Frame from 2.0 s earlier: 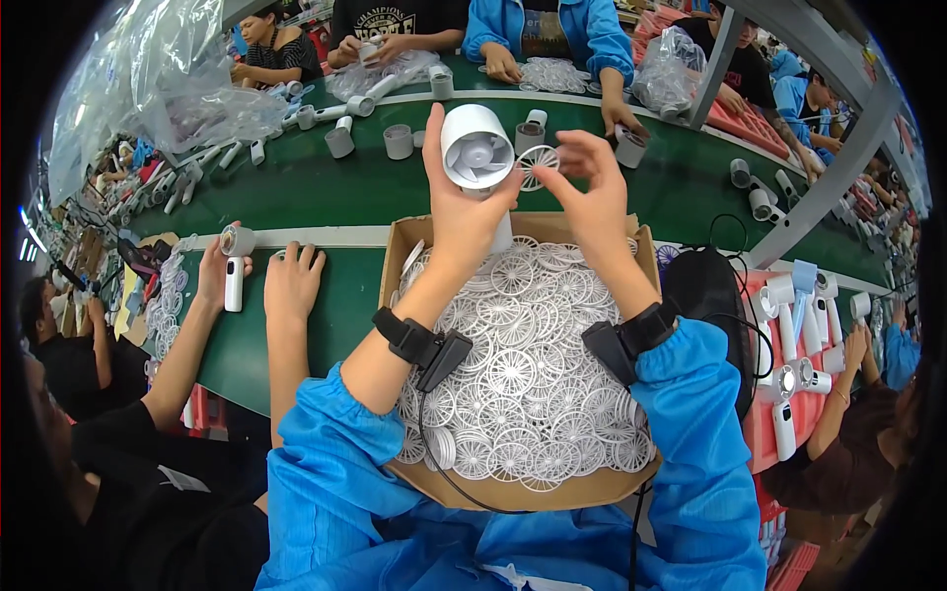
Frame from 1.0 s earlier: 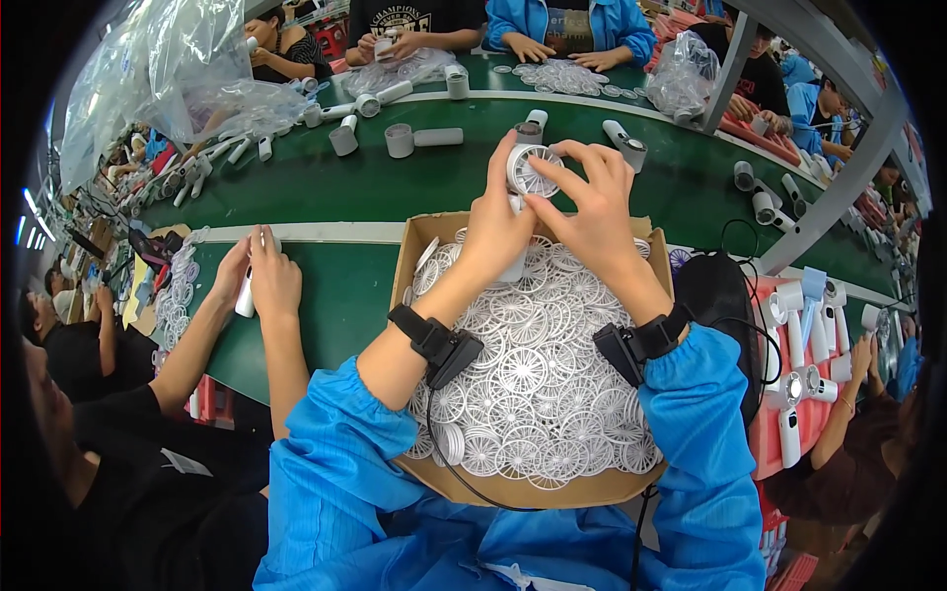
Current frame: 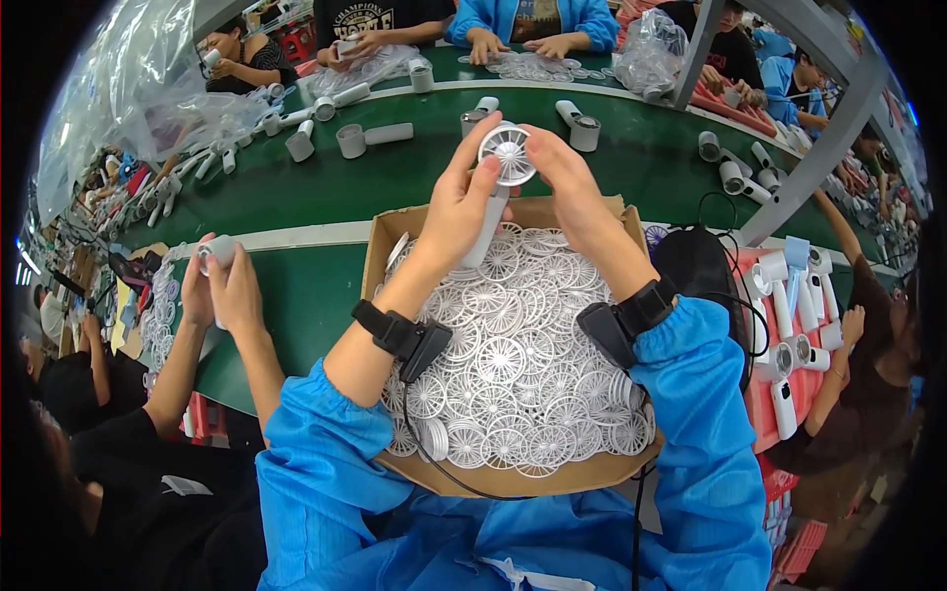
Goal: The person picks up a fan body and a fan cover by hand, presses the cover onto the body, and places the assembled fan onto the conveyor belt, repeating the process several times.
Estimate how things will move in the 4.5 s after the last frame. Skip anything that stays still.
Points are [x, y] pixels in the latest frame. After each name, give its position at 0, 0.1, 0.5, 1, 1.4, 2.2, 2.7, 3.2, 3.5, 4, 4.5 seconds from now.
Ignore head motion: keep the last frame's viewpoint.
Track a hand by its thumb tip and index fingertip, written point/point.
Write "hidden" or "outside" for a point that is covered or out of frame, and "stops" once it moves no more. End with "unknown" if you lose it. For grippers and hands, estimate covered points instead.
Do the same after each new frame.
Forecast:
white handheld fan body: [494, 186] [496, 193] [351, 142] stops
round white fan cover: [507, 155] [509, 158] [378, 158] [378, 158] [378, 158] hidden hidden hidden hidden hidden hidden
white handheld fan body: hidden hidden hidden [759, 190] [683, 125] [509, 157] [480, 150] [474, 151] [459, 150] [513, 172] [516, 172]
round white fan cover: hidden hidden hidden hidden hidden [531, 234] [528, 141] [526, 153] [510, 151] [515, 138] [517, 138]
left hand: [504, 166]/[490, 120] [516, 172]/[502, 126] [485, 200]/[480, 173] [502, 217]/[501, 212] [526, 178]/[527, 165] [508, 183]/[482, 135] [506, 150]/[437, 95] [510, 153]/[441, 92] [495, 144]/[427, 96] [522, 163]/[478, 107] [523, 163]/[479, 108]
right hand: [529, 142]/[516, 130] [523, 149]/[514, 140] [601, 125]/[596, 121] [751, 186]/[754, 181] [678, 127]/[681, 118] [525, 239]/[513, 225] [529, 142]/[522, 132] [525, 151]/[515, 134] [532, 154]/[504, 144] [517, 168]/[518, 129] [519, 167]/[518, 130]

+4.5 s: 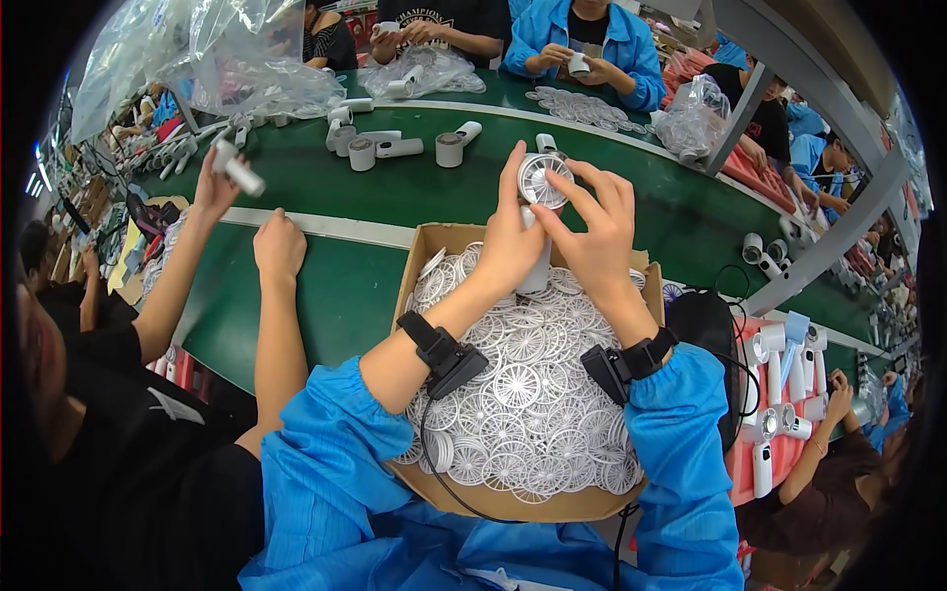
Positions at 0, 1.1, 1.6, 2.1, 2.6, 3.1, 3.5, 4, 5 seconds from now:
white handheld fan body: [539, 214] [543, 220] [536, 220] [435, 156] stops
round white fan cover: [546, 182] [555, 188] [552, 193] [417, 159] stops
white handheld fan body: hidden hidden [777, 258] [777, 258] [737, 253] [469, 200] [500, 209] [527, 207] [547, 231]
round white fan cover: hidden hidden hidden hidden hidden hidden [561, 217] [577, 205] [562, 195]
left hand: [551, 207]/[519, 147] [560, 213]/[543, 154] [570, 211]/[557, 153] [527, 232]/[522, 197] [546, 259]/[549, 228] [514, 166]/[509, 161] [540, 201]/[500, 162] [559, 207]/[502, 123] [561, 222]/[534, 153]
right hand: [546, 211]/[553, 176] [563, 198]/[566, 160] [571, 184]/[557, 165] [707, 192]/[701, 183] [738, 257]/[742, 244] [562, 246]/[564, 244] [558, 226]/[555, 218] [574, 209]/[566, 196] [560, 223]/[567, 191]

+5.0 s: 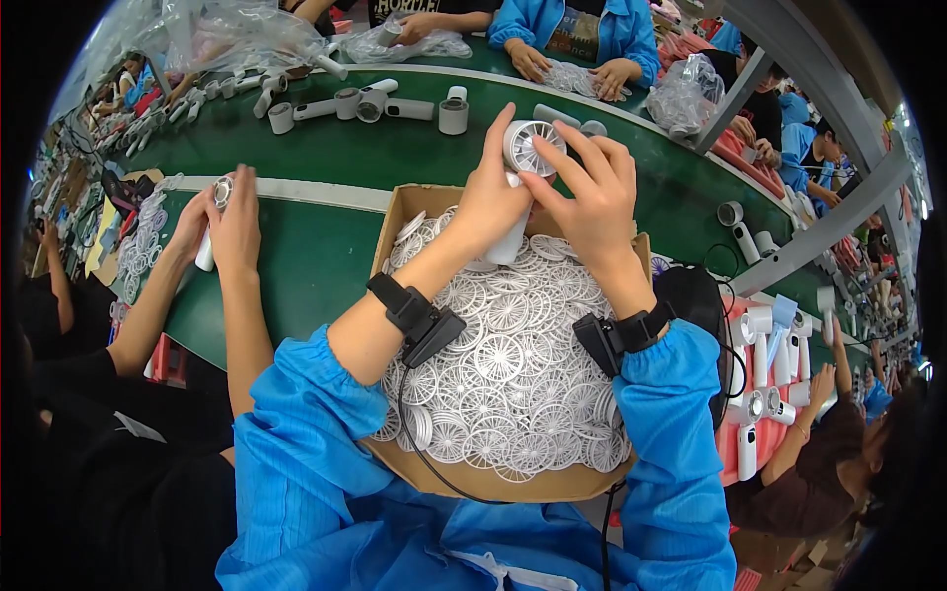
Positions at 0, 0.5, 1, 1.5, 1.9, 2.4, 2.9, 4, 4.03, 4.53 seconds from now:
white handheld fan body: [519, 185] [520, 189] [546, 196] [574, 200] [423, 98] stops
round white fan cover: [539, 149] [541, 151] [544, 155] [527, 167] [457, 167] hidden hidden hidden hidden hidden
white handheld fan body: [735, 226] [735, 226] [735, 226] [735, 226] [735, 226] [721, 219] [497, 140] [526, 145] stops
left hand: [537, 179]/[510, 105] [538, 187]/[515, 116] [547, 183]/[531, 121] [543, 196]/[535, 142] [506, 205]/[507, 154] [556, 215]/[555, 185] [522, 154]/[501, 130] [548, 162]/[493, 85] stops
right hand: [534, 178]/[543, 143] [536, 180]/[542, 147] [552, 164]/[549, 131] [549, 155]/[534, 134] [680, 182]/[681, 167] [716, 222]/[719, 220] [539, 272]/[532, 247] [571, 160]/[560, 147] [571, 161]/[559, 148] [576, 163]/[553, 152]

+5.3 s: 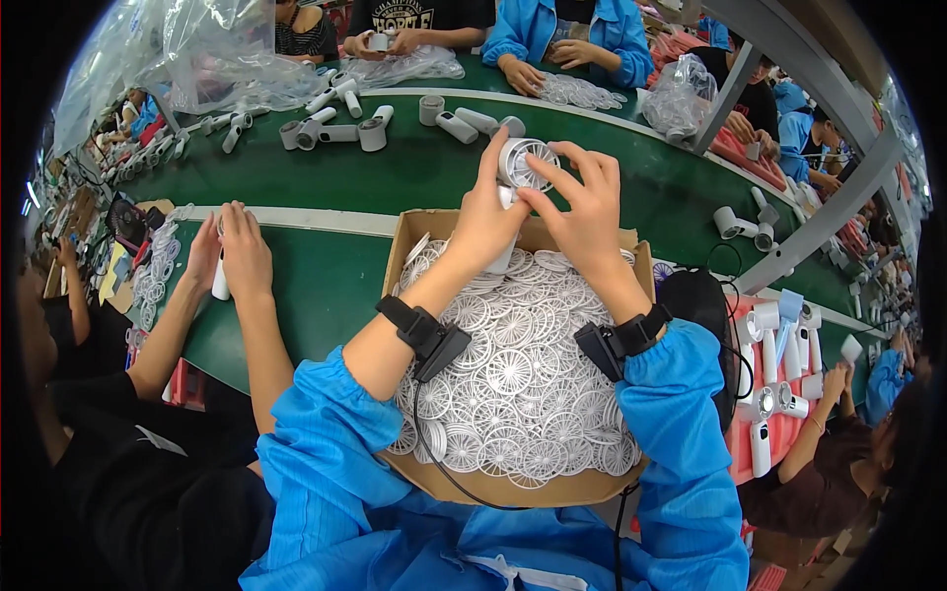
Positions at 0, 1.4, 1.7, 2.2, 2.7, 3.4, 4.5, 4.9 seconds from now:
white handheld fan body: [513, 197] [507, 202] [453, 127] stops
round white fan cover: [533, 167] [512, 162] [420, 160] hidden hidden hidden hidden hidden
white handheld fan body: hidden hidden hidden hidden [689, 144] [507, 177] [530, 177] [529, 181]
left hand: [529, 198]/[502, 132] [531, 181]/[517, 158] [509, 235]/[506, 220] [534, 240]/[534, 244] [601, 211]/[603, 215] [522, 170]/[472, 145] [568, 187]/[506, 120] [573, 190]/[507, 125]
right hand: [531, 194]/[534, 162] [570, 159]/[559, 151] [691, 164]/[690, 162] [757, 230]/[764, 227] [689, 166]/[690, 145] [530, 294]/[516, 273] [583, 197]/[592, 176] [581, 205]/[598, 172]

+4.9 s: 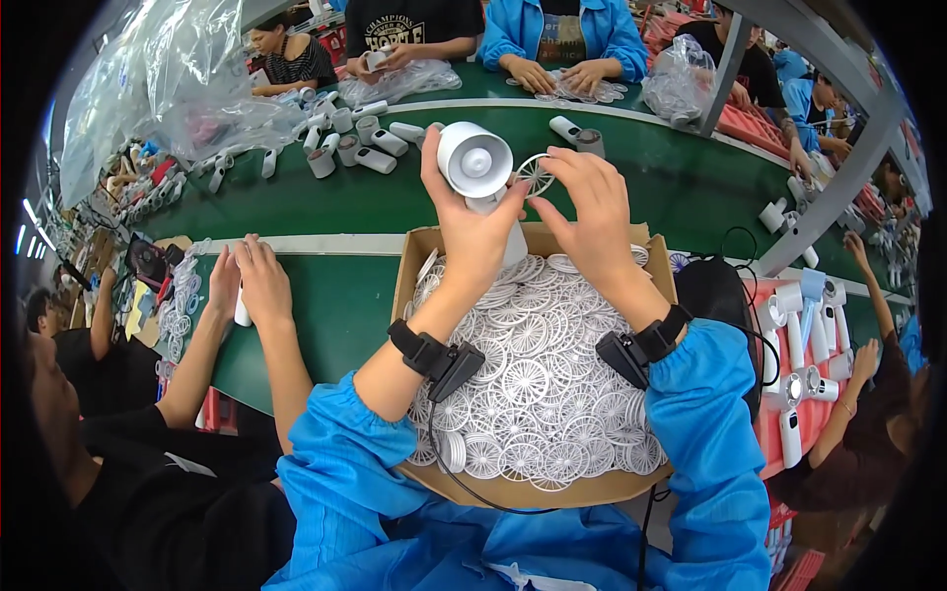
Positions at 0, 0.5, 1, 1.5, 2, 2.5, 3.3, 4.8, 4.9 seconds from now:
white handheld fan body: [484, 185] [494, 199] [510, 214] [516, 217] [527, 217] [513, 221] [419, 153] stops
round white fan cover: [534, 176] [550, 172] [528, 184] [532, 183] [536, 182] [523, 188] [453, 153] hidden hidden
white handheld fan body: hidden hidden hidden hidden hidden [767, 217] [800, 224] [467, 185] [470, 179]
left hand: [523, 188]/[441, 130] [525, 198]/[466, 145] [533, 220]/[499, 153] [537, 222]/[506, 156] [542, 215]/[528, 156] [545, 201]/[527, 151] [542, 241]/[546, 229] [500, 167]/[436, 144] [505, 167]/[443, 142]
right hand: [542, 203]/[550, 164] [549, 202]/[548, 161] [537, 213]/[533, 179] [541, 212]/[535, 177] [542, 200]/[543, 158] [545, 182]/[531, 151] [773, 216]/[781, 204] [553, 265]/[543, 248] [555, 258]/[551, 245]

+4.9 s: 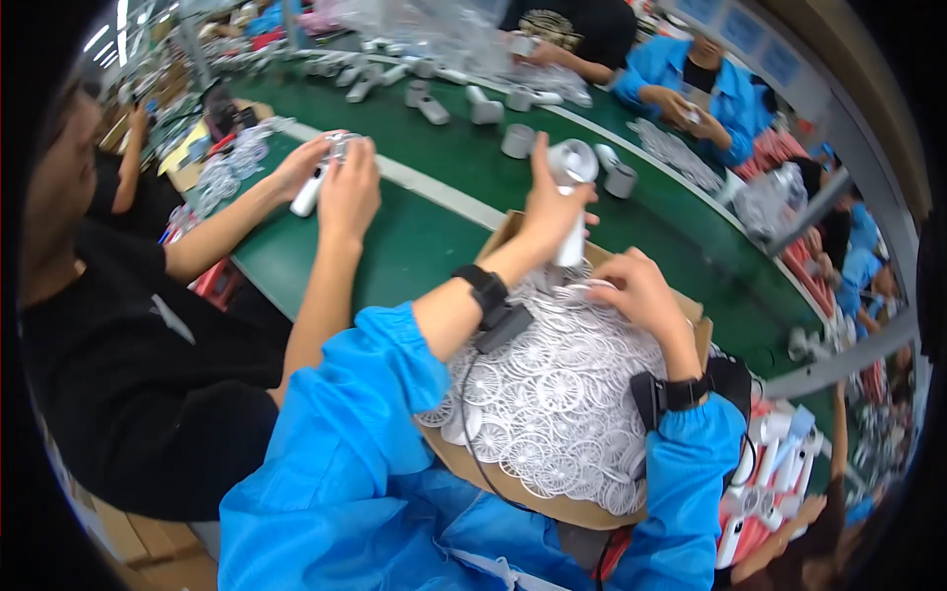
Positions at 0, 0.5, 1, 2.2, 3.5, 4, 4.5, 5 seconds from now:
white handheld fan body: [571, 192] [608, 205] [600, 205] [602, 240] [542, 160] stops
round white fan cover: [592, 285] [643, 223] [647, 218] [635, 221] [569, 170] hidden hidden hidden
white handheld fan body: hidden [791, 323] [791, 323] [791, 323] [770, 318] [755, 268] [625, 216] [644, 223]
round white fan cover: hidden hidden hidden hidden hidden hidden [642, 314] [664, 234]
left hand: [594, 196]/[550, 146] [636, 222]/[592, 133] [632, 216]/[588, 136] [623, 246]/[625, 182] [609, 277]/[616, 256] [635, 278]/[641, 259] [632, 211]/[597, 167] [651, 233]/[614, 151]
right hand: [595, 295]/[598, 283] [656, 226]/[652, 218] [633, 237]/[660, 212] [629, 248]/[636, 217] [757, 319]/[769, 305] [761, 276]/[758, 265] [661, 319]/[665, 312] [662, 234]/[658, 225]

